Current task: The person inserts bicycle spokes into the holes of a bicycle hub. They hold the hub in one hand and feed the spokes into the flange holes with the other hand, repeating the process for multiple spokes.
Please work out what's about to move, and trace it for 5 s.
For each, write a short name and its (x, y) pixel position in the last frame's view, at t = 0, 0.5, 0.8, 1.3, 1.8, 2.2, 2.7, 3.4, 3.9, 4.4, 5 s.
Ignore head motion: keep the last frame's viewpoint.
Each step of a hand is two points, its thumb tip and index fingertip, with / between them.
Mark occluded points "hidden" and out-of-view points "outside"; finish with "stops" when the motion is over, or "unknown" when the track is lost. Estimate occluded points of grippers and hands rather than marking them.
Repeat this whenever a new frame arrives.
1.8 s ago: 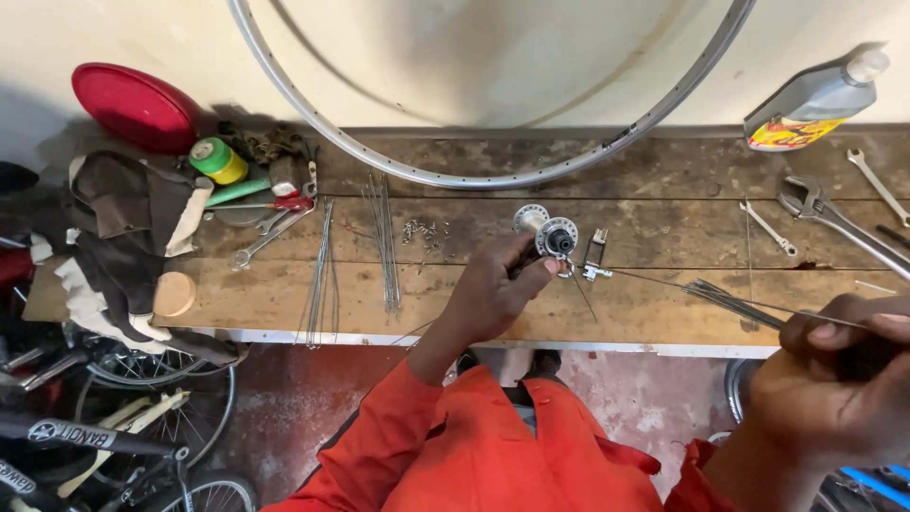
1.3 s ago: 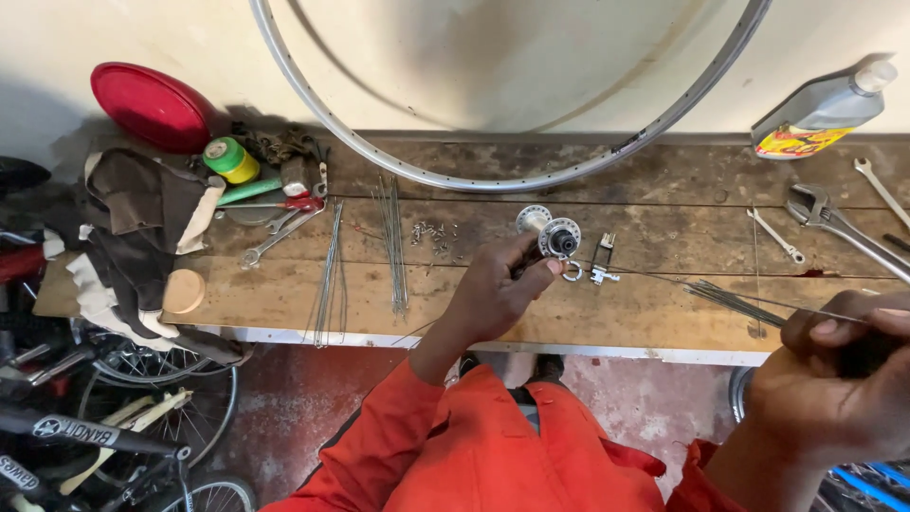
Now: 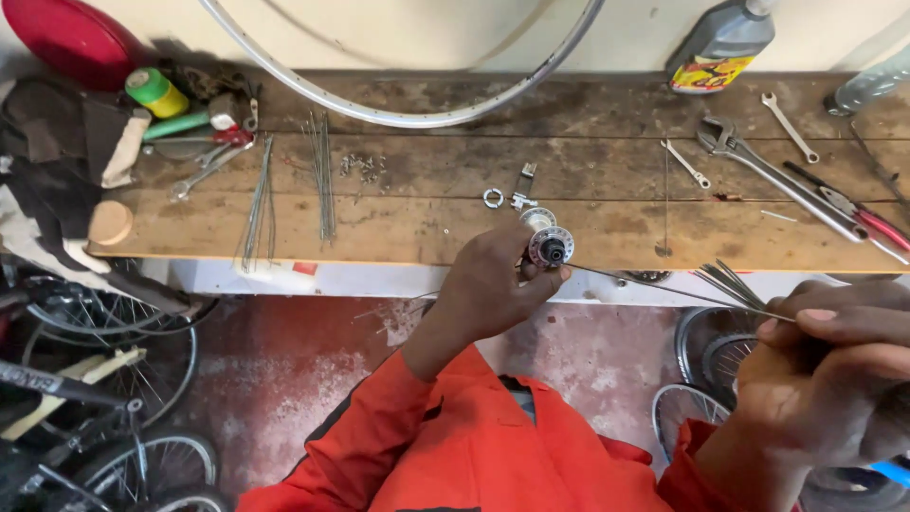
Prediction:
silver bicycle hub: (547, 240) (570, 276) (554, 291) (542, 288) (572, 287) (554, 278) (554, 284) (558, 281) (546, 257) (534, 246) (516, 235)
bundle of metal spokes: (818, 353) (876, 416) (772, 443) (667, 414) (629, 369) (761, 353) (751, 323) (757, 329) (699, 309) (682, 312) (661, 316)
single metal spoke: (732, 304) (773, 346) (713, 401) (637, 356) (592, 319) hidden hidden hidden hidden hidden hidden
single metal spoke: hidden hidden hidden hidden hidden hidden hidden hidden hidden (657, 302) (634, 293)
left hand: (562, 271)/(530, 266) (587, 309)/(548, 304) (553, 325)/(525, 319) (524, 316)/(510, 312) (578, 324)/(563, 317) (552, 319)/(533, 313) (559, 316)/(534, 318) (559, 313)/(547, 316) (545, 289)/(538, 293) (537, 278)/(541, 277) (522, 261)/(527, 272)
right hand: (900, 342)/(812, 332) outside/(839, 358) (732, 419)/(686, 406) (625, 365)/(610, 353) (601, 335)/(584, 319) (781, 324)/(700, 292) (864, 289)/(798, 290) (848, 296)/(782, 310) (764, 279)/(719, 294) (726, 265)/(680, 289) (708, 270)/(649, 291)

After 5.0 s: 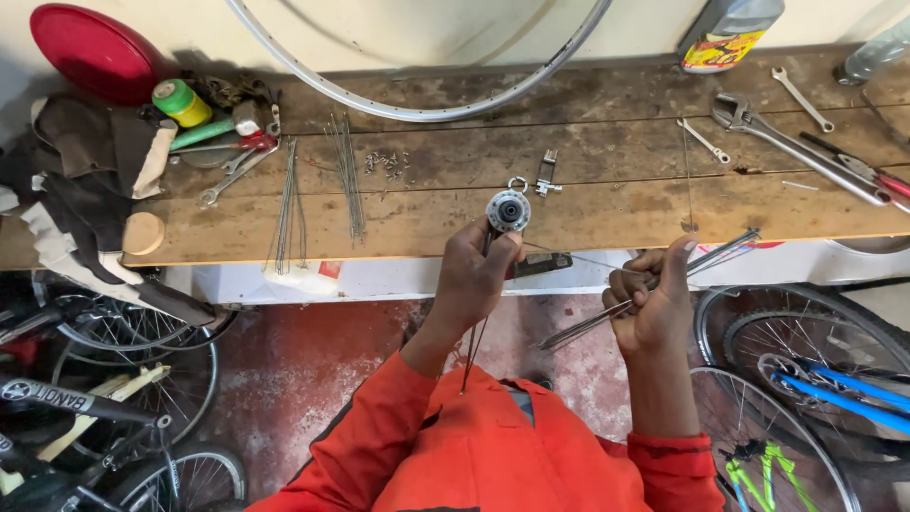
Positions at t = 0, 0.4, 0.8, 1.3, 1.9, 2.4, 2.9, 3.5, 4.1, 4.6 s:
silver bicycle hub: (508, 213) (467, 201) (458, 191) (524, 231) (534, 253) (539, 263) (529, 269) (563, 270) (560, 265) (564, 260)
bundle of metal spokes: (651, 292) (675, 301) (646, 317) (700, 301) (725, 364) (679, 394) (648, 369) (628, 306) (630, 290) (631, 278)
single metal spoke: (626, 270) (599, 254) (590, 246) (658, 262) (715, 320) (672, 354) (669, 344) (659, 281) (657, 253) (672, 245)
left hand: (514, 238)/(520, 250) (477, 225)/(483, 236) (473, 215)/(478, 230) (533, 260)/(532, 258) (539, 275)/(507, 280) (536, 284)/(520, 263) (517, 289)/(505, 279) (547, 279)/(544, 282) (540, 269)/(543, 276) (544, 268)/(547, 275)
right hand: (697, 245)/(639, 268) (729, 259)/(685, 274) (657, 260)/(624, 275) (712, 255)/(667, 265) (695, 302)/(671, 311) (637, 340)/(631, 345) (613, 318)/(619, 331) (599, 281)/(614, 298) (593, 263)/(616, 282) (602, 261)/(610, 272)

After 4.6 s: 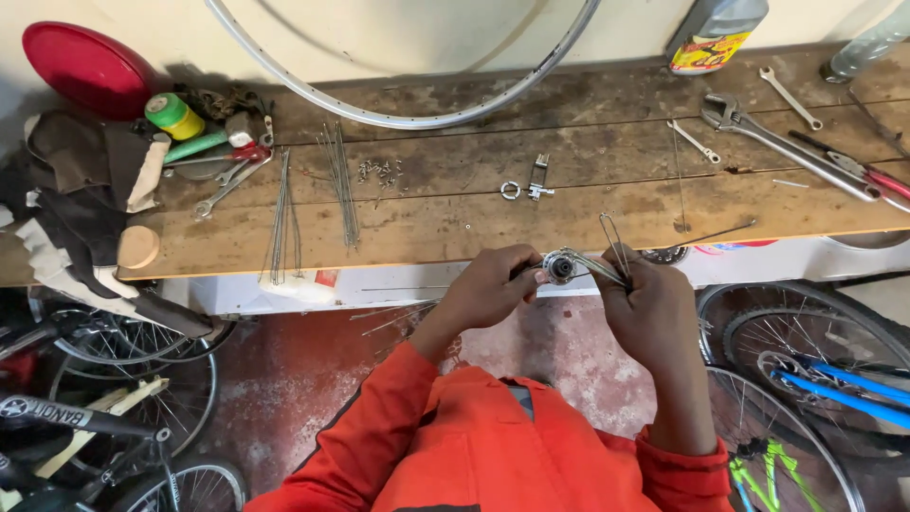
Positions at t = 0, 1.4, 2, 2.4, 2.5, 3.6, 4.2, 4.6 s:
silver bicycle hub: (559, 266) (564, 263) (566, 263) (569, 264) (569, 262) (483, 198) (462, 182) (466, 180)
bundle of metal spokes: (626, 282) (730, 300) (734, 296) (736, 295) (737, 293) (716, 265) (668, 306) (667, 297)
single metal spoke: hidden hidden hidden hidden hidden (597, 252) (578, 246) (602, 227)
left hand: (539, 274)/(542, 281) (555, 281)/(548, 282) (559, 298)/(551, 279) (564, 301)/(550, 278) (563, 299)/(552, 276) (492, 225)/(479, 217) (474, 210)/(463, 198) (486, 205)/(469, 192)
right hand: (596, 265)/(605, 276) (745, 269)/(691, 277) (806, 275)/(732, 281) (789, 274)/(714, 272) (777, 270)/(711, 272) (706, 242)/(708, 279) (641, 311)/(640, 314) (628, 291)/(627, 271)

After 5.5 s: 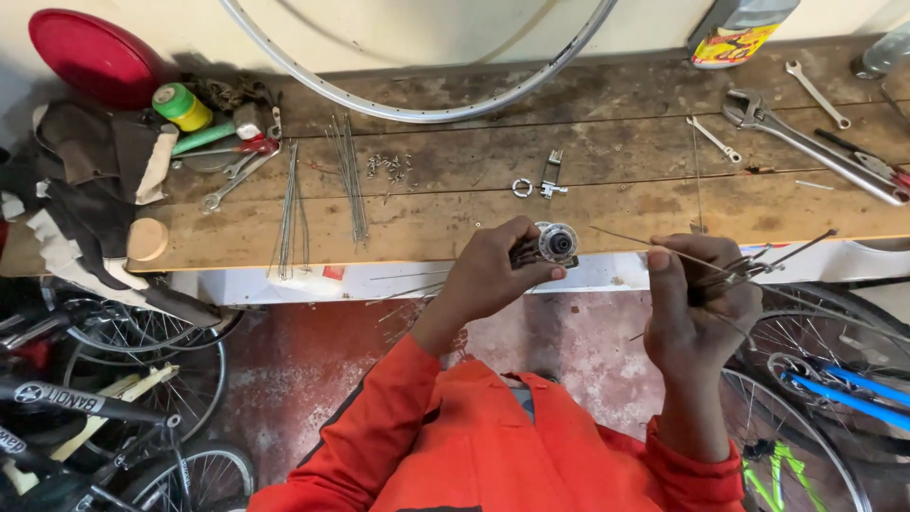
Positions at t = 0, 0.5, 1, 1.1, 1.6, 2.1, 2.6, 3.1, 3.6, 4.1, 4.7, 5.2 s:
silver bicycle hub: (555, 243) (552, 252) (553, 264) (553, 265) (558, 268) (560, 280) (552, 264) (558, 260) (569, 272) (551, 241) (538, 235) (544, 271)
bundle of metal spokes: (718, 282) (711, 298) (702, 306) (708, 306) (699, 318) (624, 292) (667, 287) (730, 270) (711, 251) (681, 263) (706, 275) (727, 303)
single metal spoke: (732, 273) (711, 282) (704, 291) (705, 291) (700, 310) (624, 265) (588, 254) hidden hidden hidden hidden hidden
single metal spoke: hidden hidden hidden hidden hidden hidden hidden (708, 304) (712, 269) (678, 245) (666, 245) (725, 249)
left hand: (560, 273)/(531, 254) (562, 283)/(528, 255) (561, 295)/(531, 268) (560, 296)/(529, 271) (565, 300)/(532, 271) (563, 308)/(538, 264) (548, 290)/(552, 246) (539, 290)/(543, 252) (579, 327)/(570, 320) (558, 288)/(556, 285) (551, 284)/(521, 271) (542, 296)/(547, 258)
right hand: (661, 250)/(661, 250) (649, 270)/(646, 272) (643, 283)/(642, 282) (646, 285)/(650, 281) (641, 295)/(637, 294) (591, 287)/(597, 288) (625, 276)/(625, 272) (778, 244)/(721, 264) (735, 223)/(681, 241) (749, 250)/(666, 229) (660, 245)/(648, 249) (664, 251)/(657, 255)

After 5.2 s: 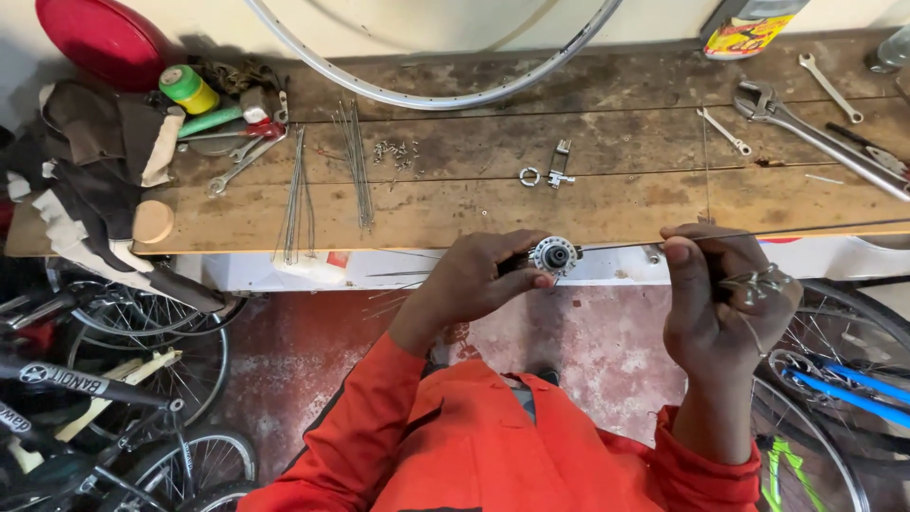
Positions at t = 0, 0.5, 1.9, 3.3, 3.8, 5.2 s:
silver bicycle hub: (553, 257) (557, 264) (561, 268) (566, 270) (553, 231) (578, 250)
bundle of metal spokes: (739, 289) (733, 306) (654, 272) (618, 270) (601, 272) (612, 286)
single metal spoke: (739, 235) (740, 241) (614, 253) hidden hidden hidden
left hand: (551, 282)/(556, 244) (547, 287)/(556, 249) (556, 294)/(567, 251) (553, 289)/(569, 250) (540, 253)/(551, 217) (564, 278)/(575, 245)
right hand: (677, 236)/(670, 241) (670, 247)/(670, 249) (621, 257)/(617, 251) (564, 296)/(581, 279) (557, 281)/(566, 284) (563, 281)/(574, 304)

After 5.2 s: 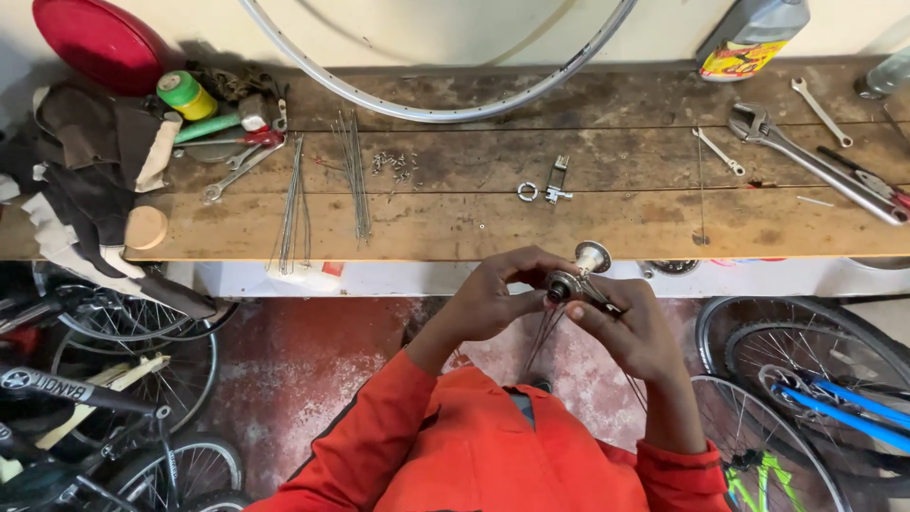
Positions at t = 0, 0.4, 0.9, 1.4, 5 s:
silver bicycle hub: (577, 272) (584, 266) (574, 250) (568, 241) (580, 243)
bundle of metal spokes: (611, 309) (605, 304) (606, 291) (592, 288) (609, 287)
left hand: (564, 299)/(575, 267) (558, 285)/(563, 252) (551, 276)/(554, 256) (549, 273)/(548, 266) (217, 482)/(281, 393)
right hand: (562, 303)/(573, 326) (553, 297)/(584, 318) (551, 295)/(569, 275) (540, 290)/(565, 268) (557, 286)/(598, 312)

